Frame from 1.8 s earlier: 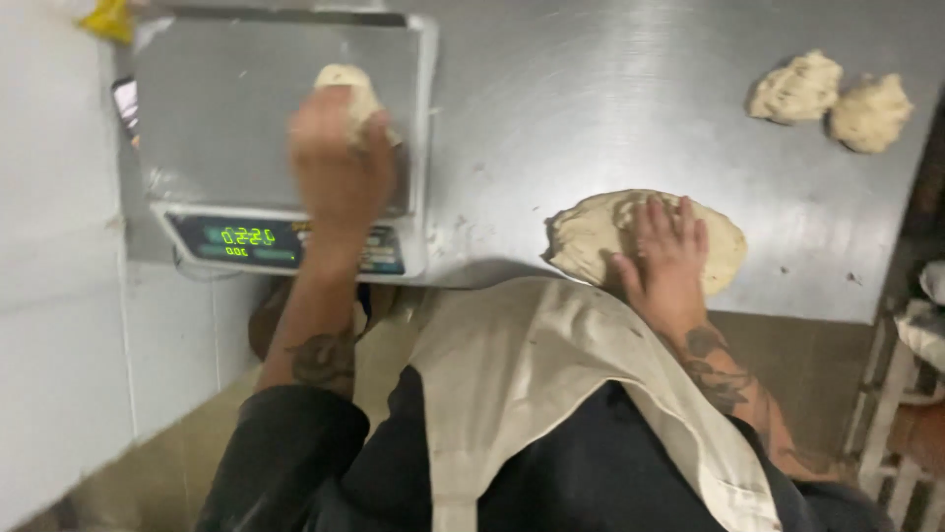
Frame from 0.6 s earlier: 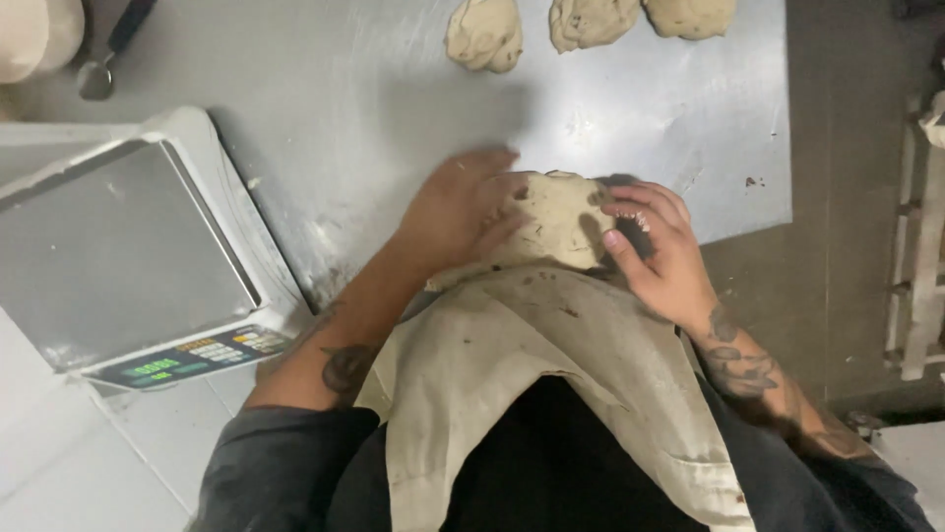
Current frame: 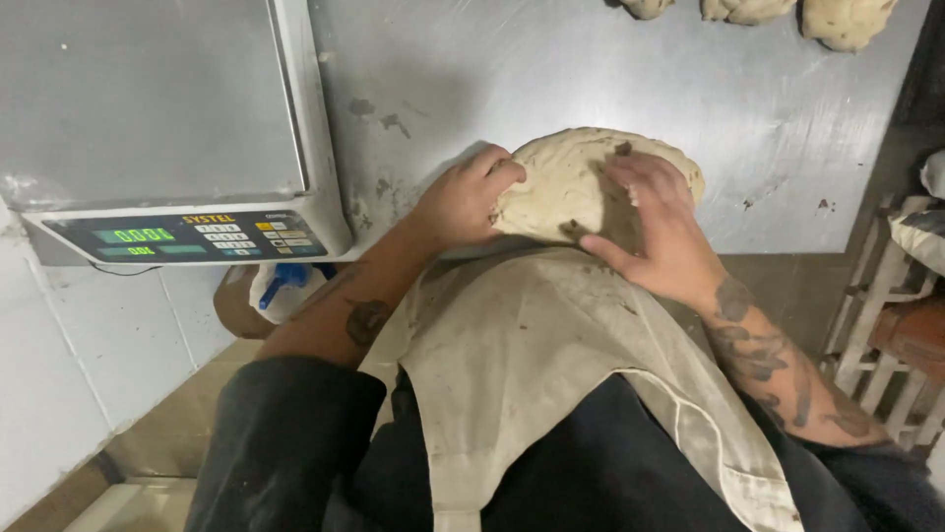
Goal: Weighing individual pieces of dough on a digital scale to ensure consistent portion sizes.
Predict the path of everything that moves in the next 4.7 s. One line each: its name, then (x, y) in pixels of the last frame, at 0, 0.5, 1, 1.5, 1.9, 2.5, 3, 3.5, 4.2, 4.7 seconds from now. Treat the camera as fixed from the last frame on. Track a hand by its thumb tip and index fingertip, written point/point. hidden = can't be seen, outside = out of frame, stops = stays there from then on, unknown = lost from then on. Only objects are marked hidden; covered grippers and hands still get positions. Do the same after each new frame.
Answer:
large dough mass: (594, 183) (615, 186) (615, 177) (598, 165) (615, 163) (599, 177) (598, 183) (567, 192) (569, 179) (487, 216)
dough portion: hidden (518, 164) (511, 151) (416, 100) (106, 91) (123, 101) stops
small dough strip: hidden hidden hidden hidden hidden hidden hidden (513, 81) (390, 113) (146, 141)
left hand: (529, 227)/(531, 176) (558, 218)/(514, 96) (535, 140)/(508, 134) (448, 55)/(417, 70) (137, 73)/(61, 55) (551, 186)/(556, 137) (565, 144)/(546, 155) (519, 52)/(501, 65) (338, 32)/(352, 91) outside/(116, 112)
right hand: (579, 242)/(605, 169) (485, 209)/(511, 154) (473, 184)/(503, 60) (427, 180)/(440, 152) (465, 189)/(492, 160) (555, 134)/(551, 71) (545, 196)/(529, 103) (518, 167)/(510, 137) (538, 164)/(583, 81) (465, 159)/(475, 188)

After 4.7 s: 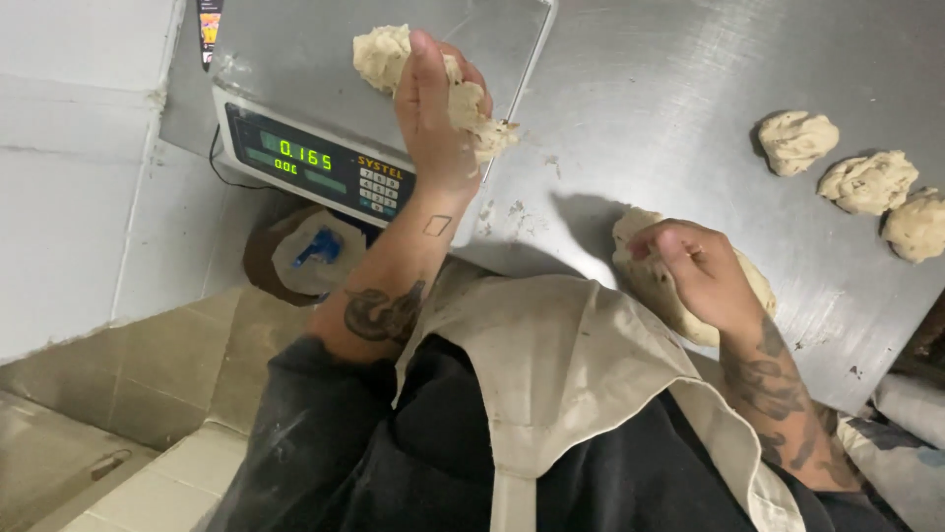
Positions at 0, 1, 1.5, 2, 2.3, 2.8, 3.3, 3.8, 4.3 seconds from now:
large dough mass: (688, 281) (677, 275) (663, 254) stops
small dough strip: (475, 115) (387, 26) (387, 26) (395, 15) (400, 9) (495, 179) (474, 114) (454, 52) (454, 52)
left hand: (419, 45)/(466, 85) (656, 179)/(657, 181) (679, 178)/(696, 166) unknown
right hand: (662, 231)/(631, 255) (692, 236)/(721, 212) (732, 278)/(741, 264) (693, 246)/(692, 243) (667, 240)/(669, 229) (486, 203)/(478, 81) (418, 250)/(400, 265) (480, 219)/(459, 201) (608, 230)/(589, 224)

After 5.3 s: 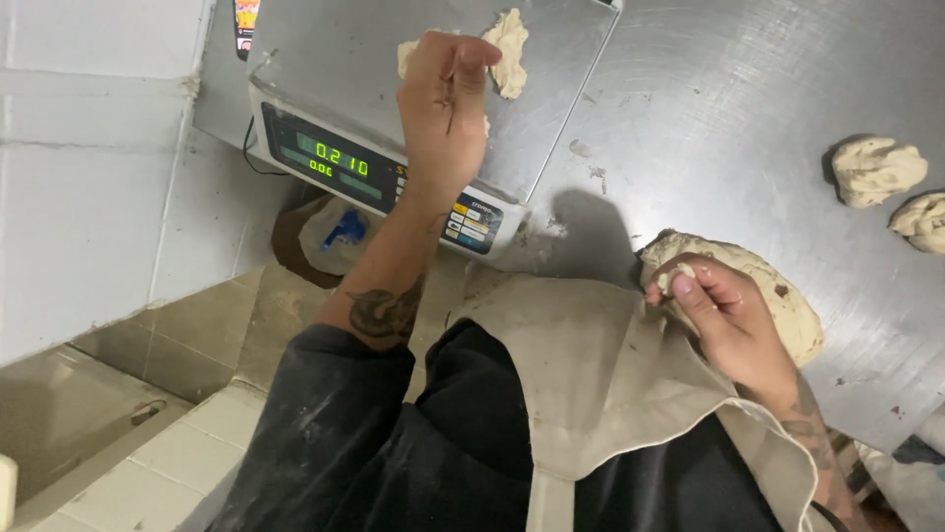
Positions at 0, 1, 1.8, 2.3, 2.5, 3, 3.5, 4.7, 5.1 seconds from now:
large dough mass: (738, 293) (728, 297) (775, 322) (775, 322) (752, 313) (746, 309) (776, 328) (760, 301) (762, 305)
dough portion: (418, 58) (418, 58) (715, 260) outside hidden hidden hidden hidden outside
dough portion: hidden hidden hidden hidden hidden hidden (679, 250) (694, 211) (481, 41)
left hand: (468, 54)/(491, 55) (591, 180)/(598, 152) (791, 220)/(819, 198) (730, 251)/(748, 211) (665, 282)/(690, 250) (696, 296)/(671, 232) (729, 303)/(741, 224) (779, 208)/(744, 196) (567, 101)/(525, 13)
right hand: (679, 277)/(651, 299) (702, 301)/(768, 264) (890, 290)/(823, 199) outside unknown

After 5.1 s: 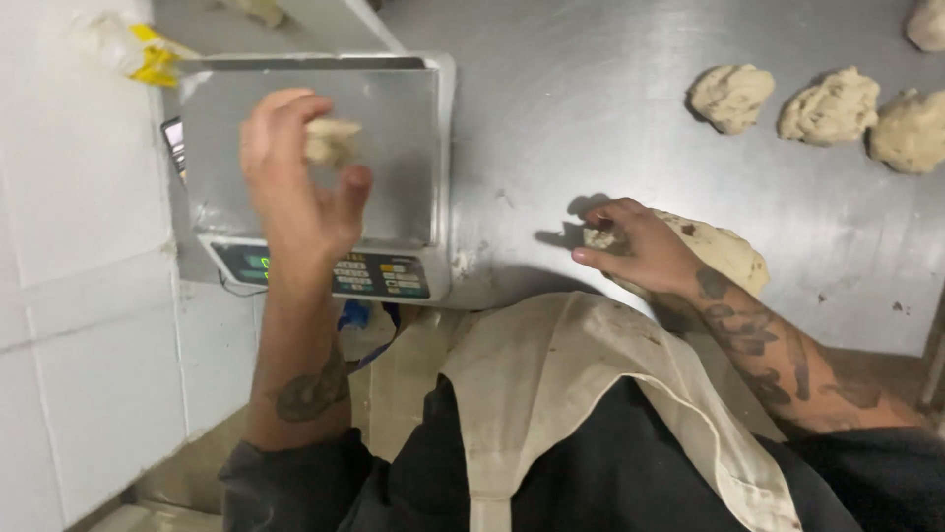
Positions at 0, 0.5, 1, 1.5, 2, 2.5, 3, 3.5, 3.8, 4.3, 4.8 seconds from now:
large dough mass: (694, 254) (675, 270) (675, 274) (669, 259) (686, 260) (689, 262) (675, 265) (678, 266) (671, 268) (637, 261) (637, 261)
dough portion: (331, 142) (290, 151) stops
small dough scrap: hidden hidden hidden hidden (582, 188) (512, 170) (412, 145) (360, 156) (360, 156) (424, 194) (507, 243)
left hand: (371, 168)/(334, 116) (642, 249)/(646, 204) (659, 228)/(637, 235) (604, 157)/(581, 172) (599, 121)/(583, 134) (571, 148)/(567, 163) (378, 131)/(396, 126) (574, 224)/(576, 187) (609, 258)/(607, 236) (372, 148)/(380, 142) (500, 264)/(499, 233)
right hand: (576, 261)/(587, 220) (674, 209)/(700, 163) (628, 275)/(652, 189) (600, 246)/(616, 229) (593, 276)/(604, 239) (595, 252)/(607, 222) (594, 266)/(601, 233) (610, 260)/(619, 236) (624, 268)/(631, 240) (631, 246)/(664, 191) (497, 274)/(479, 227)

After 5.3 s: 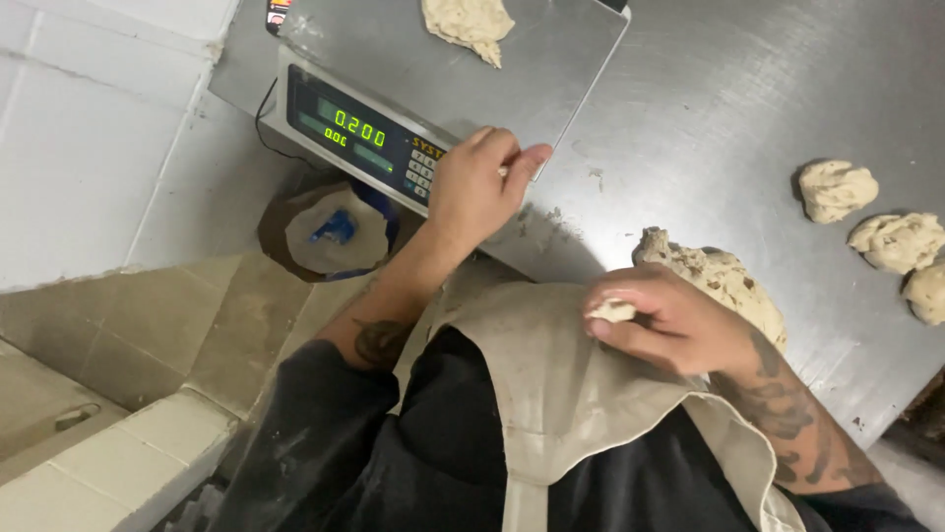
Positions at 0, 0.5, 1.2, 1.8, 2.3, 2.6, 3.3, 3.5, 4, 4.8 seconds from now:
dough portion: (468, 21) (468, 21) (468, 21) (468, 21) (468, 21) (468, 21) (468, 21) (468, 21) (468, 21) outside
small dough scrap: (505, 171) (506, 132) (509, 72) (509, 72) (509, 72) (509, 72) (509, 72) (509, 72) (509, 72) hidden
left hand: (550, 156)/(508, 166) (592, 47)/(575, 27) (694, 263)/(735, 240) (666, 256)/(669, 245) (582, 131)/(594, 78) (533, 47)/(525, 51) (488, 26)/outside outside/(490, 21) (626, 208)/(632, 199) outside
right hand: (598, 323)/(586, 334) (737, 278)/(638, 259) (740, 246)/(726, 195) (669, 261)/(651, 278) (687, 309)/(672, 328) (685, 296)/(677, 306) (682, 273)/(669, 291) (684, 273)/(675, 291) (747, 262)/(744, 252) (777, 307)/(758, 281)

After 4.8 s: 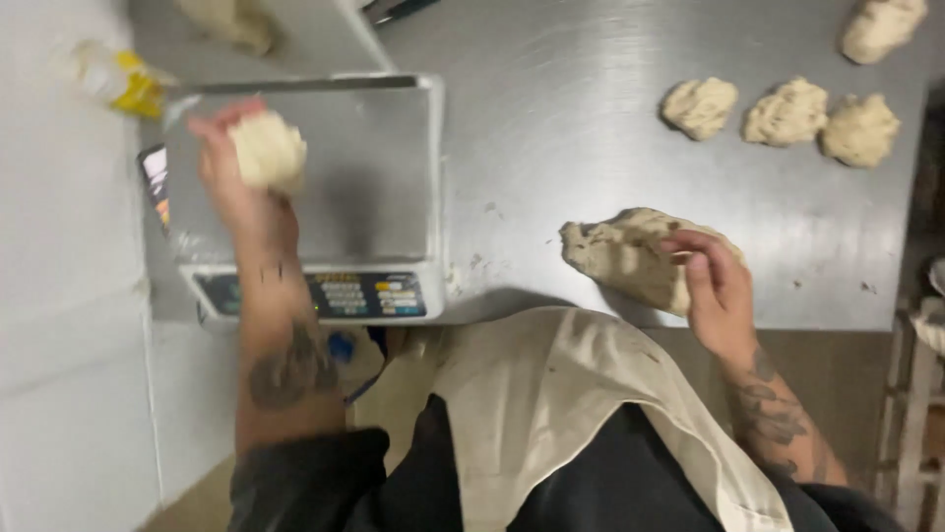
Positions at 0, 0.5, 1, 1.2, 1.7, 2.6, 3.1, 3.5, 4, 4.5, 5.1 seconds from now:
large dough mass: (650, 260) (650, 260) (660, 265) (679, 259) (670, 261) (646, 254) (669, 258) (682, 254) (680, 253) (688, 245) (672, 253)
dough portion: (267, 151) (681, 226) hidden hidden hidden hidden hidden hidden hidden hidden hidden
dough portion: hidden hidden hidden hidden hidden hidden hidden (586, 244) (589, 234) (564, 238) (437, 206)
left hand: (200, 125)/(258, 111) (614, 206)/(606, 159) (611, 271)/(610, 224) (624, 268)/(629, 237) (629, 275)/(623, 233) (372, 170)/(398, 178) (587, 269)/(607, 235) (590, 256)/(604, 228) (577, 238)/(598, 215) (562, 235)/(581, 213) (423, 223)/(425, 191)
right hand: (690, 251)/(667, 232) (672, 205)/(637, 196) (826, 52)/(836, 75) (838, 118)/(839, 94) (656, 271)/(657, 230) (679, 217)/(668, 205) (601, 301)/(631, 204) (568, 291)/(569, 253) (601, 281)/(573, 181) (540, 286)/(539, 252) (564, 293)/(572, 245)

